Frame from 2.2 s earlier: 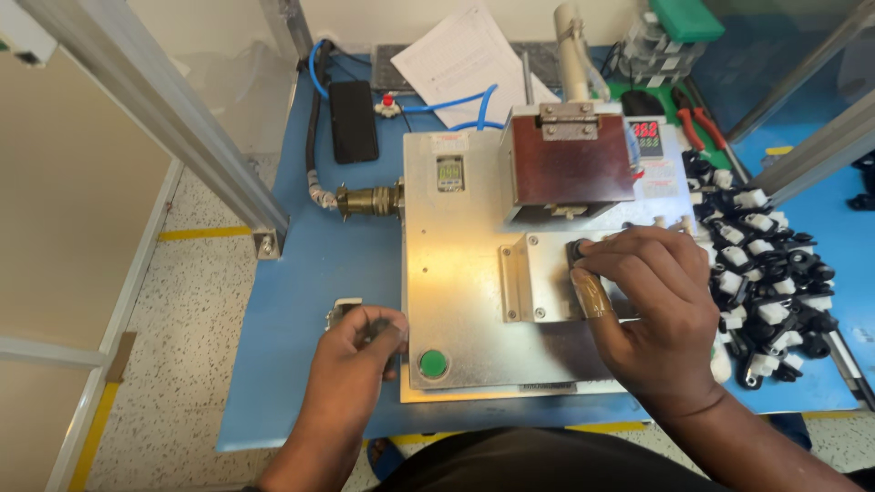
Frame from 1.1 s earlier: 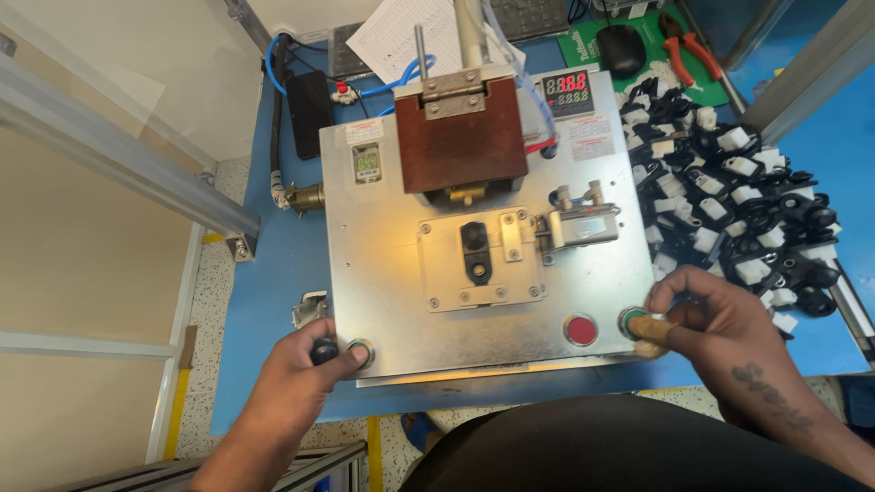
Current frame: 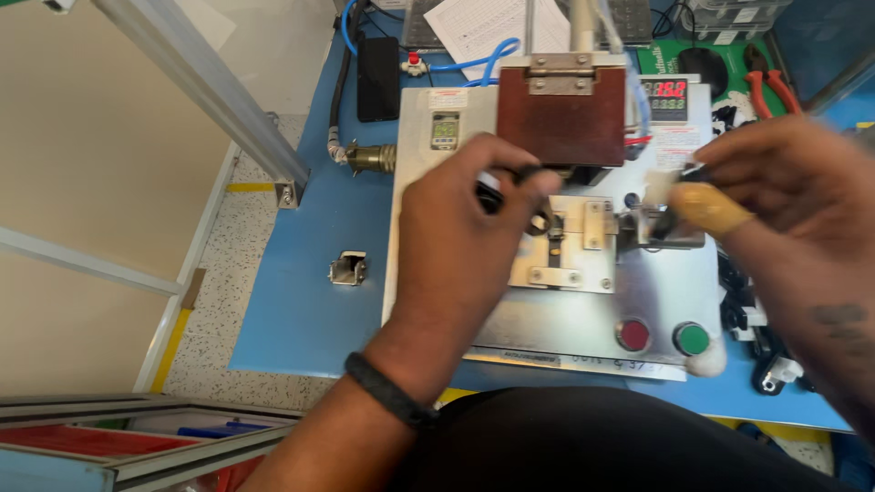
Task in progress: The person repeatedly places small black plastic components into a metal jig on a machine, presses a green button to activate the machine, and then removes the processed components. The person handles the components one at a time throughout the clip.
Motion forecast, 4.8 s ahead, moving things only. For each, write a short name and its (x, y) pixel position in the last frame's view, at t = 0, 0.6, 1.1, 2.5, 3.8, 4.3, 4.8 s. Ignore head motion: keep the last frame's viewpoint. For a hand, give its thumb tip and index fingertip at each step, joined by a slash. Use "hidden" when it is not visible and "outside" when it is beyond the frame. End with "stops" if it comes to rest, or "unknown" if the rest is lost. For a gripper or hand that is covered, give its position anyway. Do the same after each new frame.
black plastic component: (489, 194) (347, 306) (364, 294) (344, 291) (372, 289) (373, 291) (464, 218)
black plastic component: (674, 195) (578, 230) (578, 234) (558, 224) (562, 234) stops
left hand: (553, 190)/(532, 180) (381, 294)/(371, 288) (407, 305)/(400, 297) (359, 274)/(367, 286) (413, 309)/(403, 294) (419, 309)/(399, 294) (510, 219)/(490, 200)
right hand: (690, 208)/(697, 171) (542, 224)/(551, 200) (697, 341)/(717, 334) (574, 226)/(564, 215) (683, 340)/(731, 325) (690, 343)/(696, 341) (698, 251)/(713, 232)

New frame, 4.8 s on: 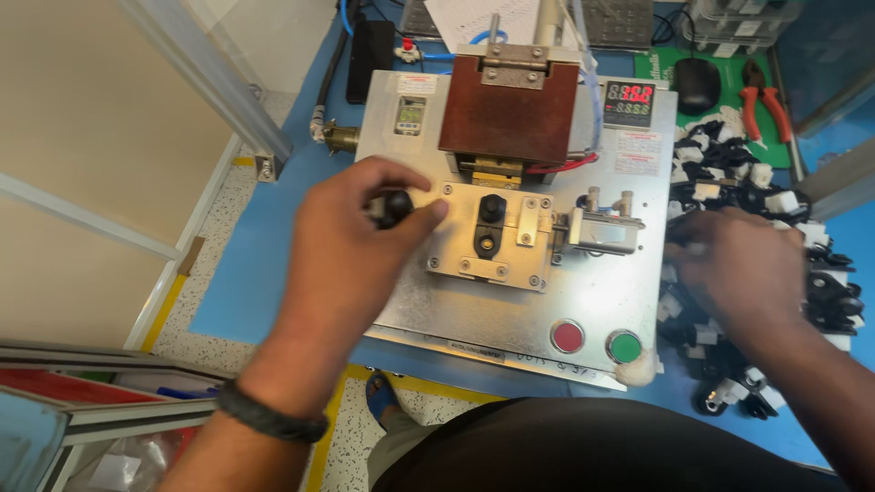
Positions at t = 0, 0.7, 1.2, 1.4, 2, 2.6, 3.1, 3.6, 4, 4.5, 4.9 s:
black plastic component: (392, 208) (294, 204) (298, 287) (309, 288) (316, 283) (299, 285) (268, 289) (260, 267) (267, 259) (290, 269) (318, 285)
black plastic component: (489, 225) (327, 214) hidden hidden hidden hidden hidden hidden hidden hidden hidden
black plastic component: hidden (515, 229) (491, 225) (497, 225) (497, 225) (497, 225) (484, 225) (487, 224) (488, 222) (491, 225) (504, 227)
left hand: (439, 209)/(422, 190) (334, 195)/(336, 181) (334, 295)/(333, 282) (344, 312)/(343, 290) (358, 301)/(344, 297) (336, 289)/(337, 285) (296, 278)/(306, 272) (283, 245)/(289, 249) (298, 246)/(303, 248) (323, 269)/(324, 274) (355, 301)/(338, 299)
right hand: (670, 250)/(688, 230) (513, 232)/(517, 194) (478, 226)/(480, 184) (522, 270)/(546, 210) (647, 344)/(669, 351) (652, 253)/(697, 228) (462, 235)/(459, 216) (473, 222)/(467, 215) (474, 202)/(469, 191) (484, 211)/(478, 209) (471, 286)/(474, 246)

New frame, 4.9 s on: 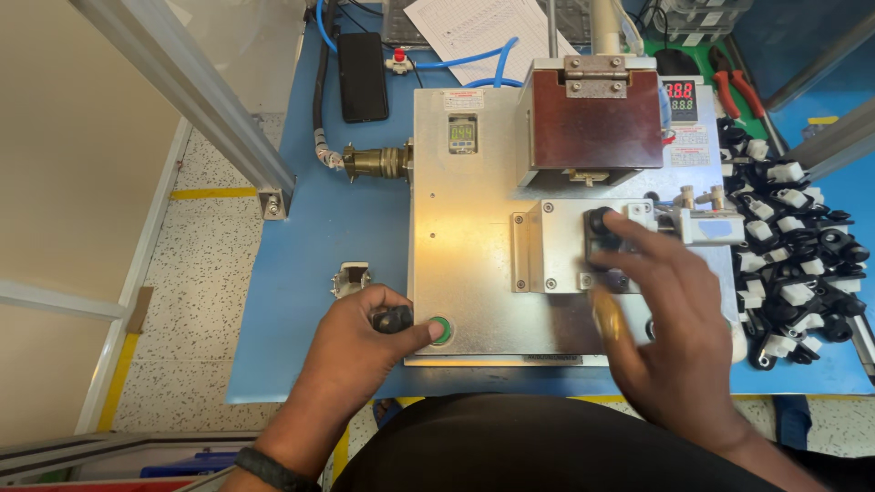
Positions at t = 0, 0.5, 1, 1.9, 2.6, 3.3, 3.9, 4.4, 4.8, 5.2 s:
black plastic component: (391, 320) (392, 318) (398, 323) (595, 213) (377, 319) (397, 303) (314, 313) hidden hidden hidden
black plastic component: hidden hidden hidden (762, 182) (595, 219) (590, 233) (590, 233) (593, 237) stops
left hand: (438, 330)/(413, 330) (439, 326)/(408, 325) (441, 333)/(409, 324) (626, 225)/(605, 207) (407, 310)/(392, 302) (446, 325)/(416, 305) (361, 312)/(337, 302) (48, 420)/(12, 431) (52, 417)/(30, 424) (53, 401)/(41, 405)
right hand: (591, 300)/(599, 261) (698, 322)/(693, 308) (698, 333)/(691, 326) (792, 187)/(778, 171) (557, 224)/(586, 208) (710, 333)/(712, 321) (705, 262)/(731, 217) (588, 262)/(600, 224) (596, 260)/(606, 237) (618, 243)/(614, 236)

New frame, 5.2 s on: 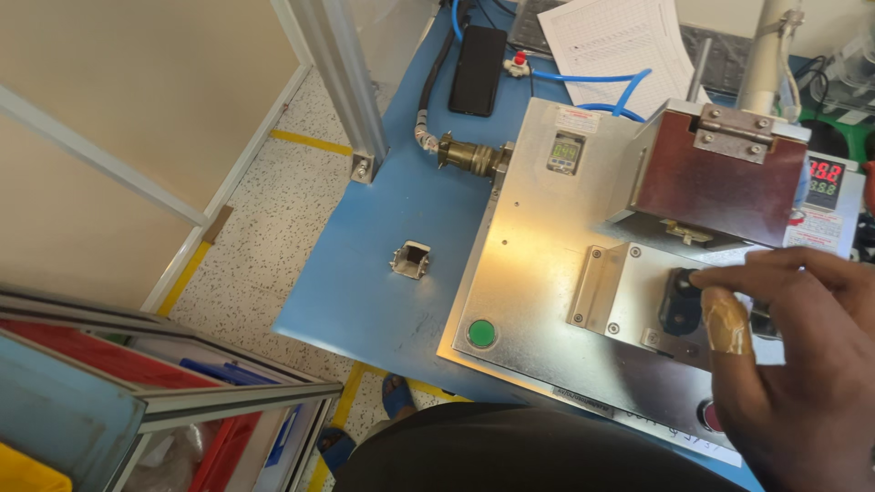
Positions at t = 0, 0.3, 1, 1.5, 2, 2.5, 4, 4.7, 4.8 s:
left hand: (126, 278)/(115, 278) (169, 270)/(161, 272) (492, 327)/(483, 316) (492, 327)/(479, 311) (497, 328)/(481, 314) (490, 331)/(479, 318) (480, 327)/(479, 308) (486, 336)/(481, 317) (490, 337)/(484, 320)
right hand: (711, 310)/(709, 301) (704, 296)/(700, 292) (758, 368)/(807, 351) (731, 408)/(775, 415) (699, 416)/(784, 427) (720, 354)/(805, 307) (672, 316)/(695, 268) (773, 428)/(844, 413) (785, 449)/(798, 430)

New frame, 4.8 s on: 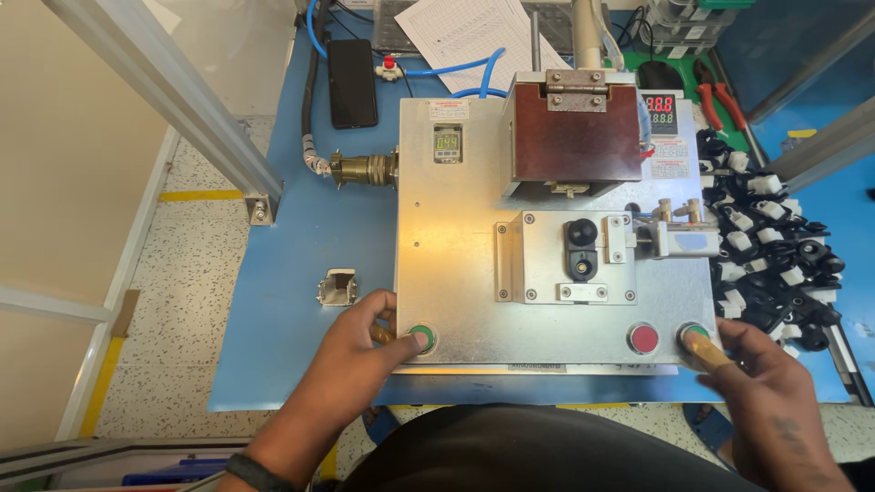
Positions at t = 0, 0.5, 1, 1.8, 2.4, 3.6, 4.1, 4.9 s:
left hand: (426, 334)/(419, 319) (430, 332)/(422, 318) (441, 352)/(420, 313) (432, 356)/(413, 310) (433, 356)/(414, 308) (427, 331)/(412, 314) (428, 311)/(396, 283) (599, 247)/(592, 224)
right hand: (699, 344)/(706, 324) (701, 344)/(694, 331) (640, 263)/(664, 216) (586, 238)/(584, 231) (582, 223)/(581, 215) (690, 343)/(696, 342) (706, 333)/(701, 321) (640, 364)/(633, 338)

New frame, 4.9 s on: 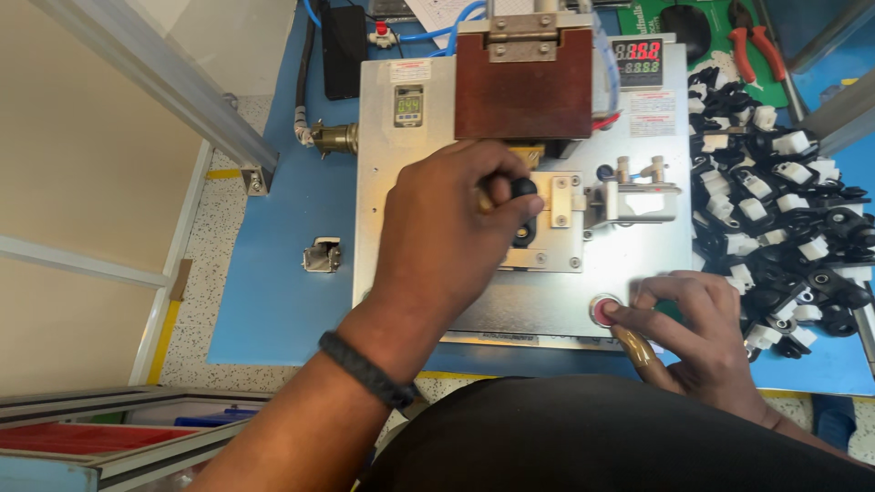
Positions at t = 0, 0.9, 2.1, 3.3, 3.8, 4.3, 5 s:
black plastic component: (522, 209) (284, 282) (333, 298) (337, 295) (337, 303) stops
black plastic component: hidden (755, 216) (533, 213) (529, 211) (529, 211) (536, 206) (538, 211)
left hand: (533, 203)/(525, 177) (292, 265)/(292, 248) (374, 305)/(375, 296) (378, 302)/(380, 294) (388, 325)/(381, 286) (382, 324)/(374, 283) (383, 326)/(371, 285)
right hand: (615, 339)/(603, 309) (757, 234)/(769, 215) (515, 217)/(506, 179) (671, 311)/(679, 313) (576, 243)/(591, 185) (512, 215)/(501, 202) (514, 200)/(511, 192)

